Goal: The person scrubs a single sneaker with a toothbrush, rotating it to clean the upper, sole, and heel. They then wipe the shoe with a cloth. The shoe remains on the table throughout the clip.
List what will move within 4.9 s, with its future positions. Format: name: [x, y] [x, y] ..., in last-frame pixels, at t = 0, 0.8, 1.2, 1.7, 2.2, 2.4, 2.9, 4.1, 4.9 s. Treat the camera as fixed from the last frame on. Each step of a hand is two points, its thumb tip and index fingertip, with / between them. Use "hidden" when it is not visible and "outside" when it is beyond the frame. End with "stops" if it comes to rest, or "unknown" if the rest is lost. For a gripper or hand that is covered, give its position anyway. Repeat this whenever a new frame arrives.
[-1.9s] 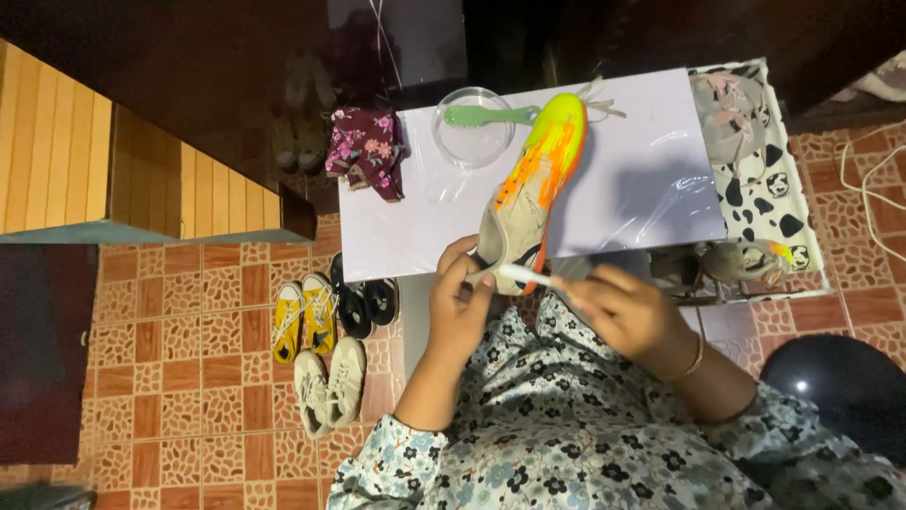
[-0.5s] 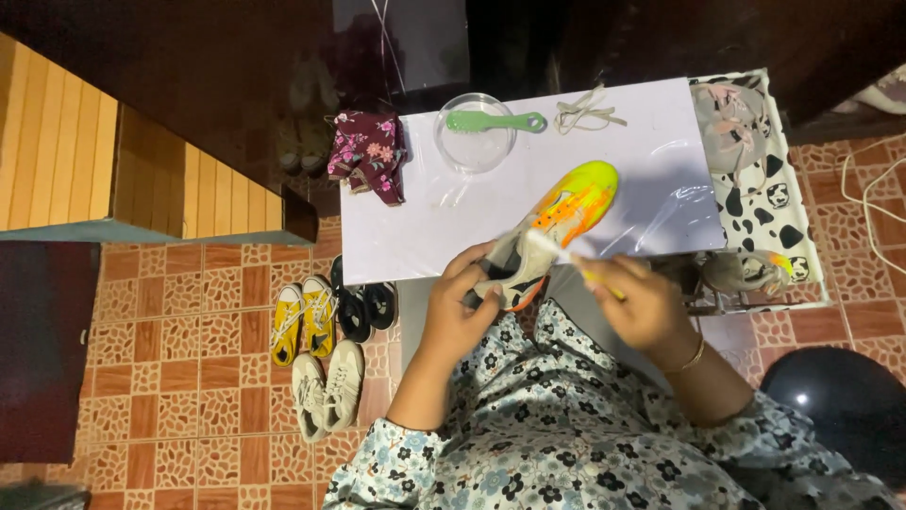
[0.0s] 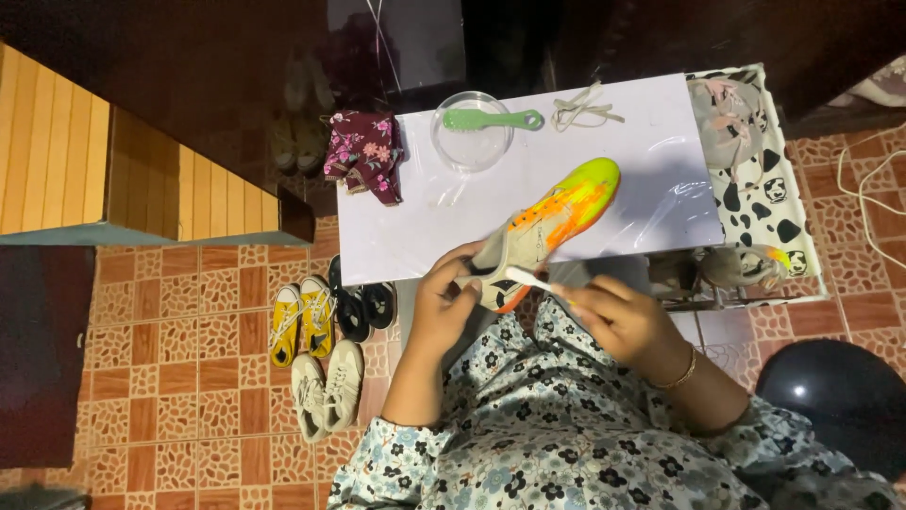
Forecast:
neon yellow, orange and beige sneaker: [541, 231] [533, 235] [531, 234] [534, 229] [535, 217] [536, 213] [537, 215] [527, 208] [526, 201]
white and yellow toothbrush: [552, 288] [557, 284] [567, 277] [590, 256] [593, 246] [580, 248] [572, 246] [507, 159] [517, 233]
left hand: [479, 283]/[469, 292] [472, 275]/[468, 283] [462, 271]/[463, 278] [505, 283]/[494, 280] [511, 267]/[466, 223] [515, 261]/[489, 238] [526, 276]/[492, 226] [509, 246]/[496, 196] [508, 245]/[482, 203]
right hand: [578, 307]/[562, 294] [580, 302]/[566, 288] [586, 299]/[575, 285] [596, 275]/[587, 252] [595, 268]/[587, 238] [583, 273]/[575, 242] [575, 270]/[562, 236] [521, 169]/[513, 158] [535, 255]/[516, 227]

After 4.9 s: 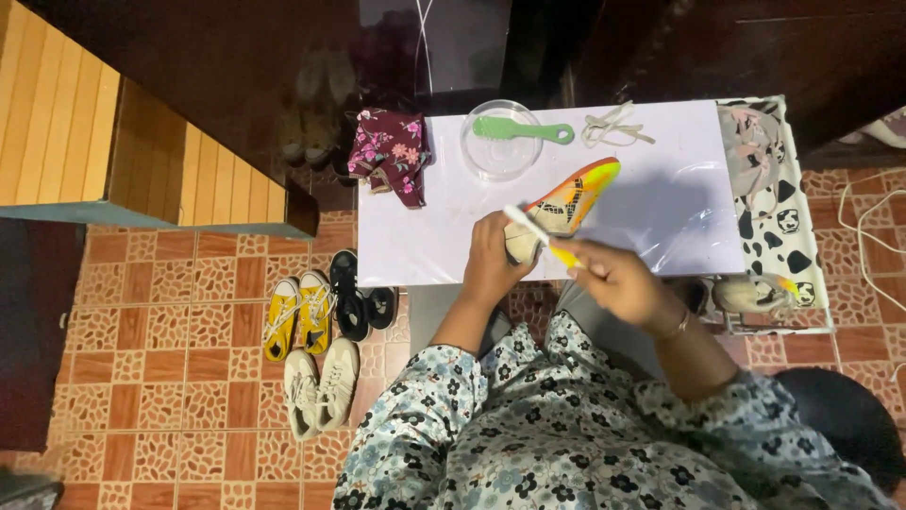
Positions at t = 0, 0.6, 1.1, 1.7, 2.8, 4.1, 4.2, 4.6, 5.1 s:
white and yellow toothbrush: [552, 244] [585, 245] [563, 255] [571, 247] [561, 268] [593, 230] [566, 255] [567, 258] [610, 222]
left hand: [533, 255]/[512, 211] [530, 260]/[518, 212] [531, 260]/[519, 217] [528, 259]/[482, 209] [530, 255]/[504, 210] [526, 253]/[511, 210] stops
right hand: [570, 268]/[552, 238] [593, 275]/[584, 252] [572, 289]/[558, 263] [588, 282]/[572, 255] [576, 300]/[564, 276] [600, 266]/[592, 233] [579, 290]/[568, 265] [580, 288]/[564, 263] [611, 246]/[602, 220]

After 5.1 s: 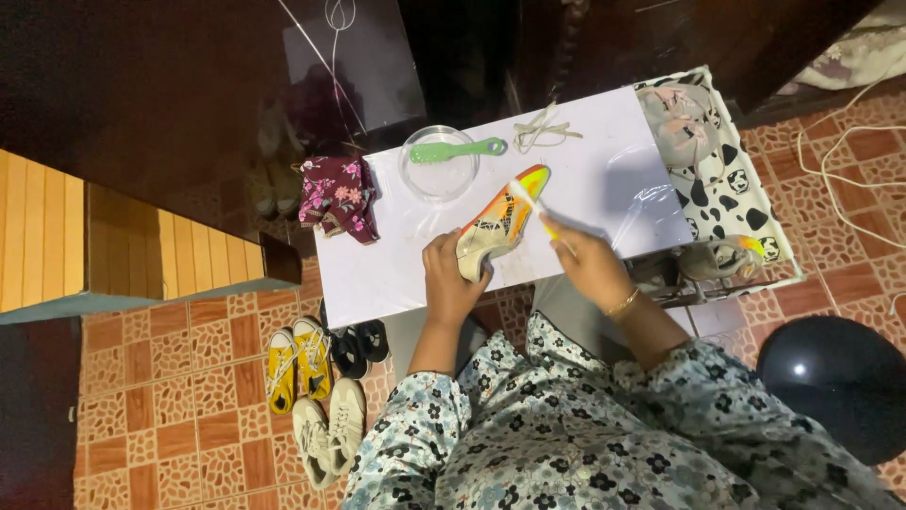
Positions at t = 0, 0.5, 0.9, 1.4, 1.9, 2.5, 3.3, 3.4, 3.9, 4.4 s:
white and yellow toothbrush: [545, 221] [556, 206] [553, 207] [535, 225] [570, 205] [560, 211] [546, 227] [560, 218] [553, 224] [569, 210]
left hand: [485, 267]/[459, 231] [480, 266]/[456, 228] [477, 268]/[453, 228] [470, 266]/[447, 223] [469, 264]/[447, 223] [471, 261]/[447, 222] stops
right hand: [550, 244]/[539, 221] [561, 229]/[551, 200] [554, 228]/[546, 198] [543, 252]/[534, 228] [570, 228]/[565, 197] [564, 234]/[557, 206] [555, 257]/[545, 227] [563, 237]/[556, 208] [559, 253]/[550, 223] [570, 232]/[564, 202]

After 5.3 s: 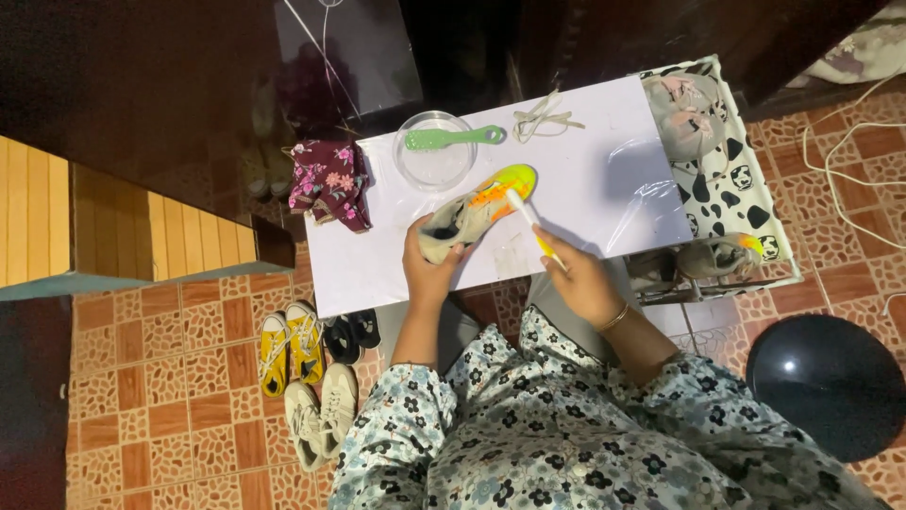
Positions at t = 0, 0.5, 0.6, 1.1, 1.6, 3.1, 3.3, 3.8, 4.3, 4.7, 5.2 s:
neon yellow, orange and beige sneaker: [477, 211] [477, 212] [477, 212] [480, 217] [495, 221] [494, 225] [494, 225] [494, 225] [494, 225] [504, 223] [545, 226]
white and yellow toothbrush: [538, 232] [534, 234] [552, 216] [546, 228] [554, 236] [529, 240] [499, 221] [453, 153] [466, 149] [479, 153] [479, 153]
maroon floral cloth: [328, 181] [328, 181] [328, 181] [328, 181] [328, 181] [385, 240] [410, 247] [411, 243] [413, 241] [414, 243] [444, 229]
left hand: [463, 244]/[431, 215] [457, 239]/[430, 217] [457, 238]/[431, 217] [452, 238]/[424, 217] [473, 264]/[449, 229] [408, 263]/[390, 242] [435, 273]/[418, 249] [436, 270]/[416, 244] [436, 270]/[418, 244] [437, 269]/[418, 244] [476, 263]/[453, 229]
right hand: [550, 265]/[538, 233] [547, 269]/[536, 237] [558, 243]/[550, 209] [551, 260]/[541, 222] [563, 261]/[550, 225] [544, 275]/[534, 236] [519, 249]/[510, 219] [479, 160]/[465, 154] [490, 151]/[473, 144] [462, 231]/[463, 217] [536, 286]/[542, 273]

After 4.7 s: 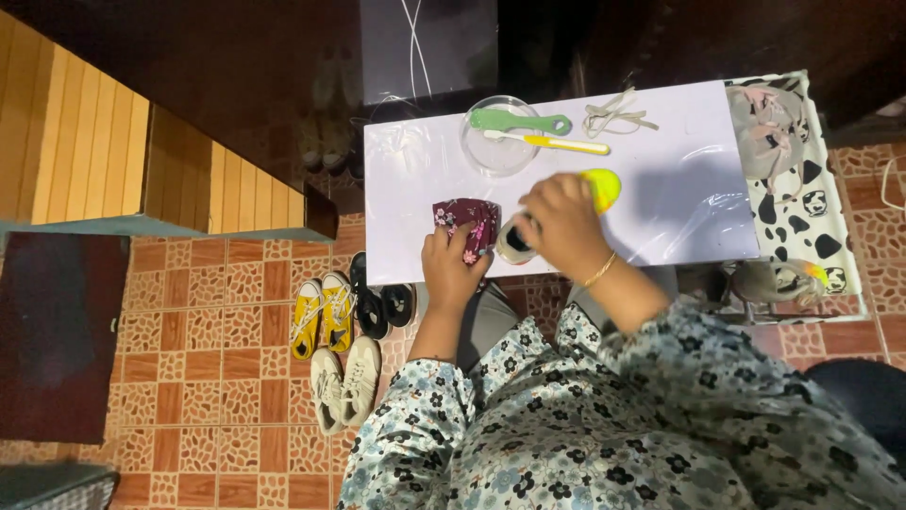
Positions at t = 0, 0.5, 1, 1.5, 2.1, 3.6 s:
neon yellow, orange and beige sneaker: [559, 215] [601, 224] [647, 235] [671, 267] [624, 280] [538, 222]
maroon floral cloth: [467, 225] [499, 215] [585, 179] [645, 197] [536, 231] [596, 195]
left hand: [486, 254]/[471, 227] [528, 252]/[508, 216] [606, 221]/[596, 181] [641, 247]/[660, 219] [533, 279]/[547, 245] [530, 258]/[504, 218]
right hand: [519, 218]/[523, 204] [589, 281]/[597, 269] [644, 290]/[662, 280] [685, 305]/[701, 295] [635, 307]/[648, 294] [578, 216]/[562, 187]

